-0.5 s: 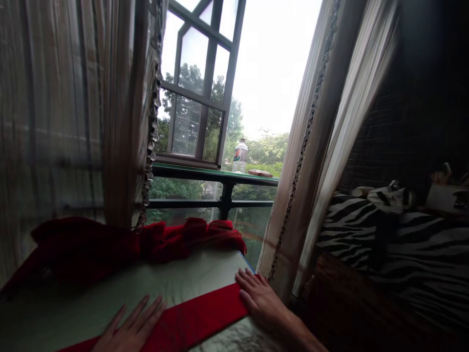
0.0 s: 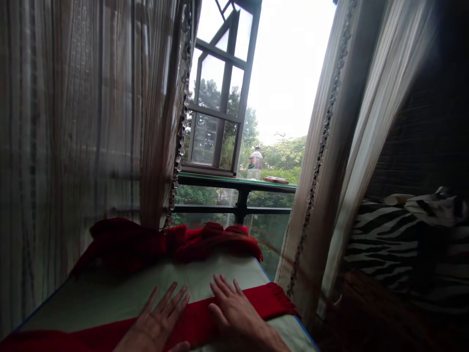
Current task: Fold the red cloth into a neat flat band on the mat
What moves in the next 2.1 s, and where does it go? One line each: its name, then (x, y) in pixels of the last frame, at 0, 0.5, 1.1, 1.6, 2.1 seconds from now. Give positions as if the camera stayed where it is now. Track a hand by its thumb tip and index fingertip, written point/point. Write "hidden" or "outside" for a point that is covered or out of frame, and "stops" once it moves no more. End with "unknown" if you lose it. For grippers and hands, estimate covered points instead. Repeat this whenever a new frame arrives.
long red fringed cloth: (180, 325) (170, 332) (159, 335) (166, 334) (167, 333)
right hand: (211, 308)/(210, 282) (196, 323)/(196, 295) (199, 325)/(197, 296) (187, 329)/(188, 296) (265, 299)/(255, 282)

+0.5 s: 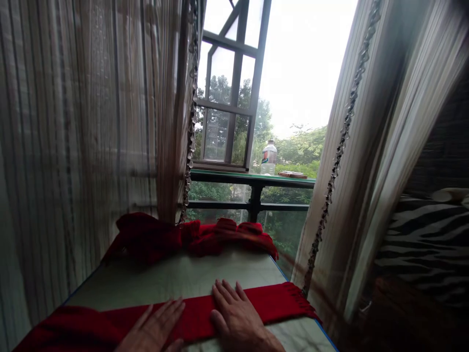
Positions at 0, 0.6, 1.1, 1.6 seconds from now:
long red fringed cloth: (187, 319) (176, 321) (183, 320) (184, 320)
right hand: (210, 314)/(210, 287) (214, 315)/(211, 288) (202, 318)/(203, 287) (280, 297)/(270, 279)

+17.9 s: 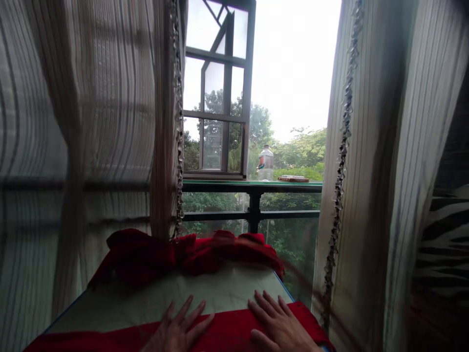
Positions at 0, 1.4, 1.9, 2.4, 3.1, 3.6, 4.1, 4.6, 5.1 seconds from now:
long red fringed cloth: (202, 333) (169, 343) (168, 331) (175, 330) (179, 331) (175, 331) (177, 328) (187, 327) (179, 329)
left hand: outside/(218, 314) (211, 332)/(222, 308) unknown

